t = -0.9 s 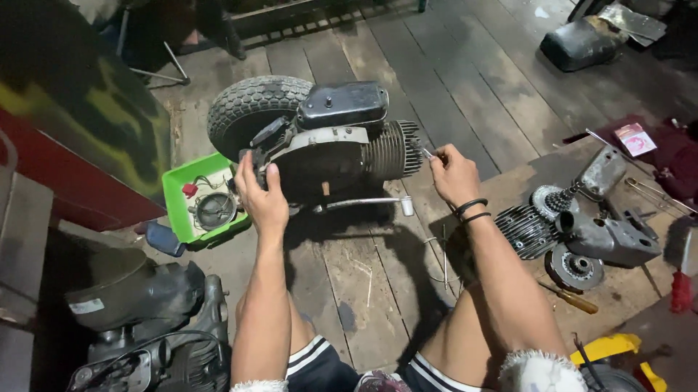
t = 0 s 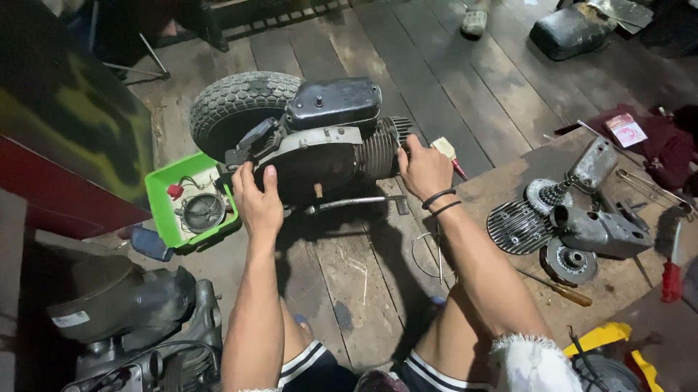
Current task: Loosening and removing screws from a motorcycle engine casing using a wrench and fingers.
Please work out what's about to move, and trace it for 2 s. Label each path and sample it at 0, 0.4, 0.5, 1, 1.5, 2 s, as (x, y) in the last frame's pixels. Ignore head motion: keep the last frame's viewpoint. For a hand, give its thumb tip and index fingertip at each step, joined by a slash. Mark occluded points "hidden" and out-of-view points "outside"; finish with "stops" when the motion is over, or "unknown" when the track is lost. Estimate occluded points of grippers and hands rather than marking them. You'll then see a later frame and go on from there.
right hand: (401, 151)/(410, 152) (398, 157)/(406, 155) (397, 161)/(406, 158) (394, 203)/(405, 195) (397, 187)/(403, 188) (382, 192)/(388, 195)

